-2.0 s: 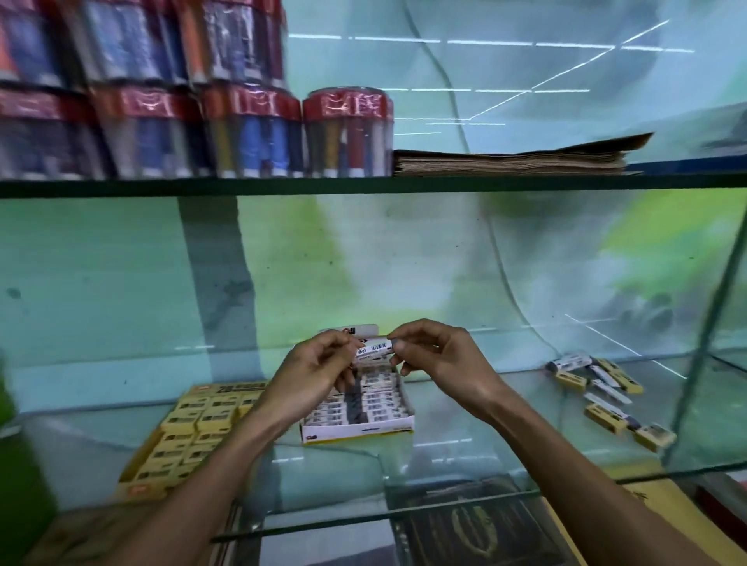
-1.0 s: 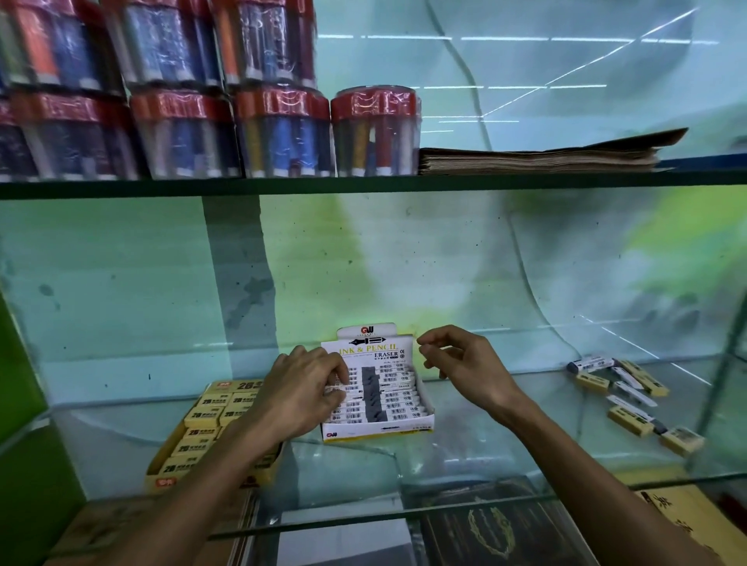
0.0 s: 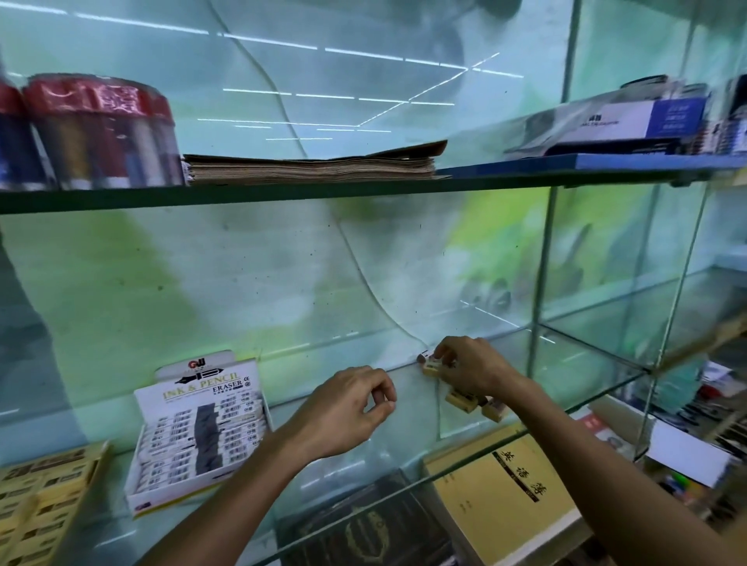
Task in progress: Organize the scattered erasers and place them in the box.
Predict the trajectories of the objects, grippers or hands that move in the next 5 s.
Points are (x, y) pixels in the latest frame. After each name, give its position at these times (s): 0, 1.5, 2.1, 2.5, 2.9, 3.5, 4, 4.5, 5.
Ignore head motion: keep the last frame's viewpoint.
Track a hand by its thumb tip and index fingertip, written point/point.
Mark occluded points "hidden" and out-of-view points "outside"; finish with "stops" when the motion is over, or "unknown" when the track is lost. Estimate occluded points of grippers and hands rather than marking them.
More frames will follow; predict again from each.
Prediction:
yellow 2B eraser: (433, 366) (130, 430) (31, 500) (53, 489) (53, 489) hidden hidden hidden hidden
white and grey eraser: (432, 354) (432, 354) (432, 354) (432, 354) (432, 354) (435, 353) (424, 342) (351, 338) (225, 359)
left hand: (396, 401)/(395, 402) (85, 397)/(93, 398) outside outside (190, 366)/(201, 371) (402, 380)/(403, 383) (400, 372)/(401, 372) (343, 334)/(342, 335) (219, 358)/(215, 341)
right hand: (440, 369)/(435, 356) (166, 436)/(155, 421) (61, 496)/(51, 486) (107, 461)/(99, 462) (286, 409)/(283, 413) (449, 345)/(436, 332) (434, 345)/(428, 337) (359, 356)/(361, 340) (258, 377)/(260, 369)

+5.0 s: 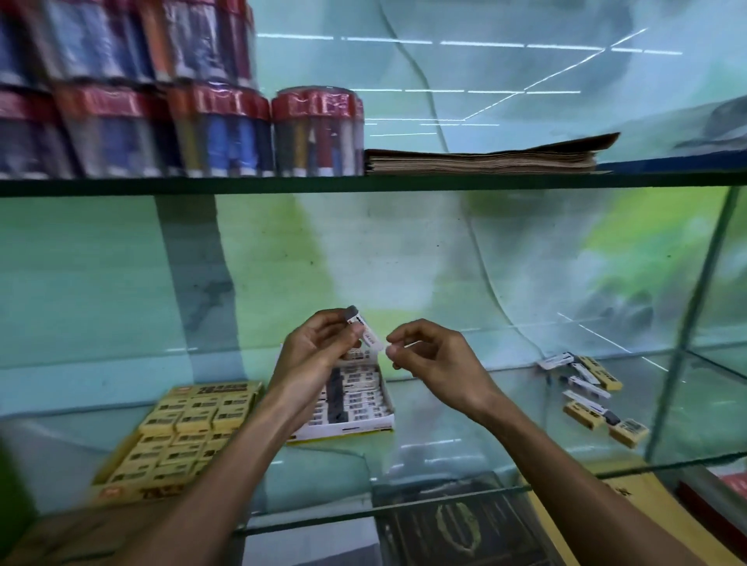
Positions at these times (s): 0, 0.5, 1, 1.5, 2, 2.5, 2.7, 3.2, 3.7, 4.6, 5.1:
white and grey eraser: (363, 330) (320, 369) (322, 382) hidden hidden hidden hidden hidden hidden hidden hidden
white and grey eraser: (587, 387) (587, 387) (587, 387) (587, 387) (587, 387) (590, 376) (562, 354) (485, 352) (372, 351) (354, 385) (360, 385)
left hand: (361, 328)/(358, 313) (325, 375)/(332, 362) (326, 398)/(329, 388) (418, 387)/(415, 388) (531, 403)/(529, 400) (532, 390)/(529, 388) (517, 381)/(518, 380) (464, 347)/(463, 340) (358, 344)/(359, 346) (287, 345)/(294, 350) (314, 351)/(320, 355)
right hand: (389, 351)/(391, 344) (373, 358)/(371, 355) (376, 356)/(374, 356) (459, 338)/(458, 338) (583, 365)/(584, 360) (581, 383)/(575, 369) (566, 362)/(566, 348) (478, 359)/(479, 336) (383, 350)/(384, 342) (362, 385)/(362, 380) (372, 380)/(380, 372)

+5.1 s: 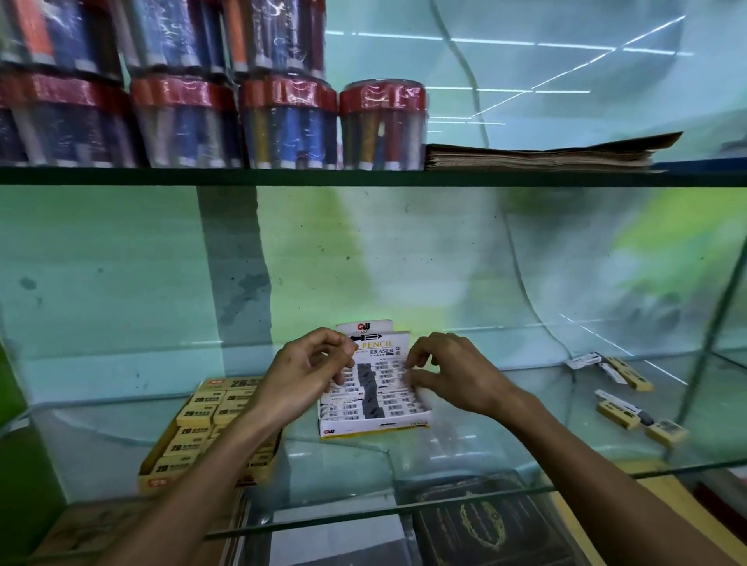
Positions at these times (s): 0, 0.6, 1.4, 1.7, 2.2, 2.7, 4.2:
yellow 2B eraser: (617, 414) (612, 403) (604, 388) (579, 373) (498, 353) (383, 348) (224, 433)
left hand: (349, 346)/(355, 350) (546, 391)/(547, 394) (620, 406)/(614, 367) (578, 389)/(588, 344) (480, 375)/(486, 335) (374, 360)/(374, 340) (223, 331)/(236, 330)
right hand: (403, 375)/(410, 368) (584, 371)/(588, 376) (657, 377)/(653, 377) (601, 364)/(599, 358) (513, 357)/(506, 342) (396, 366)/(395, 350) (300, 396)/(297, 396)

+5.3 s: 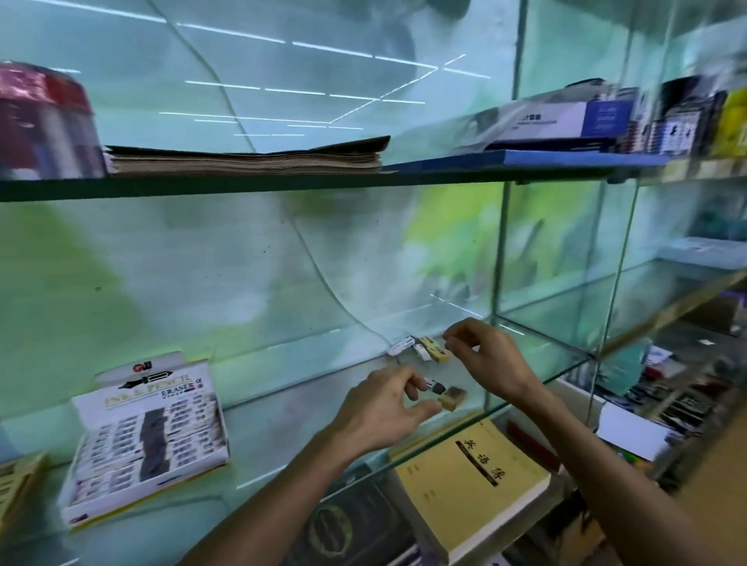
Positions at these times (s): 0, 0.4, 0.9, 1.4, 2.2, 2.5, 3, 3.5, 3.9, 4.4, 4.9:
yellow 2B eraser: (452, 397) (447, 391) (356, 350) (297, 362) (66, 458) outside outside hidden hidden hidden hidden
white and grey eraser: (433, 385) (433, 385) (433, 385) (433, 385) (433, 385) (433, 385) (433, 385) (433, 385) (426, 383) (418, 379) (358, 371)
left hand: (444, 401)/(427, 387) (443, 387)/(435, 388) (345, 354)/(357, 363) (273, 359)/(290, 377) outside outside outside (68, 367)/(87, 364) (301, 366)/(306, 364) (377, 372)/(380, 370) (341, 368)/(347, 367)
right hand: (449, 340)/(446, 339) (456, 338)/(452, 338) (390, 354)/(384, 334) (308, 372)/(301, 350) (79, 469)/(78, 454) outside outside (159, 444)/(181, 444) (364, 383)/(368, 378) (425, 381)/(430, 378) (368, 377)/(366, 364)

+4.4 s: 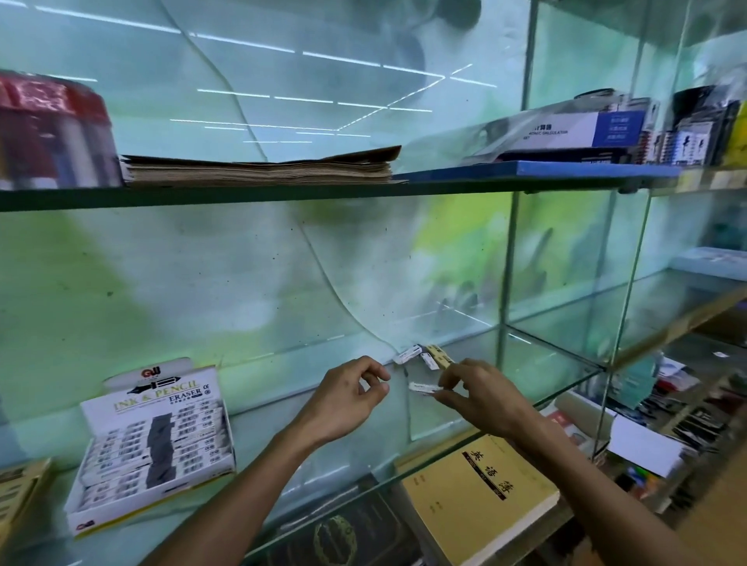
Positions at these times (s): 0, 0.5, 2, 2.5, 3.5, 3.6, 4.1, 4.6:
white and grey eraser: (426, 389) (367, 380) (183, 429) (194, 437) hidden hidden hidden hidden
white and grey eraser: (428, 359) (428, 359) (428, 359) (428, 359) hidden hidden (430, 344) (359, 347)
left hand: (386, 381)/(389, 378) (350, 376)/(355, 376) (51, 382)/(85, 389) (56, 384)/(88, 391) (364, 381)/(369, 384) (374, 383)/(378, 384) (376, 376)/(381, 380) (339, 352)/(347, 360)
right hand: (433, 390)/(439, 388) (376, 386)/(374, 372) (167, 433)/(162, 420) (184, 434)/(176, 429) (427, 369)/(422, 352) (432, 368)/(424, 348) (445, 335)/(441, 341) (378, 343)/(370, 342)

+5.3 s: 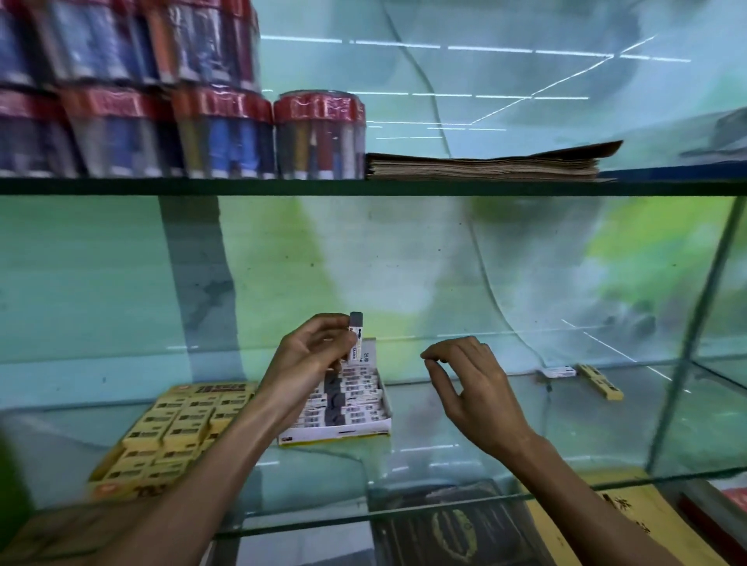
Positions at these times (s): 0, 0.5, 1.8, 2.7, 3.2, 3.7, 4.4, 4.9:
white and grey eraser: (355, 336) (312, 390) hidden hidden hidden hidden hidden hidden
white and grey eraser: (559, 372) (559, 372) (563, 370) (542, 360) (458, 366) (365, 374) (357, 394) hidden
left hand: (357, 337)/(355, 322) (320, 395)/(328, 385) (527, 418)/(531, 415) (480, 400)/(486, 396) (441, 373)/(442, 368) (337, 364)/(345, 352) (291, 362)/(299, 358) (356, 367)/(366, 367)
right hand: (433, 362)/(427, 357) (403, 365)/(396, 363) (579, 369)/(567, 355) (549, 361)/(546, 339) (471, 363)/(466, 362) (368, 378)/(360, 374) (360, 401)/(353, 394) (424, 388)/(421, 387)

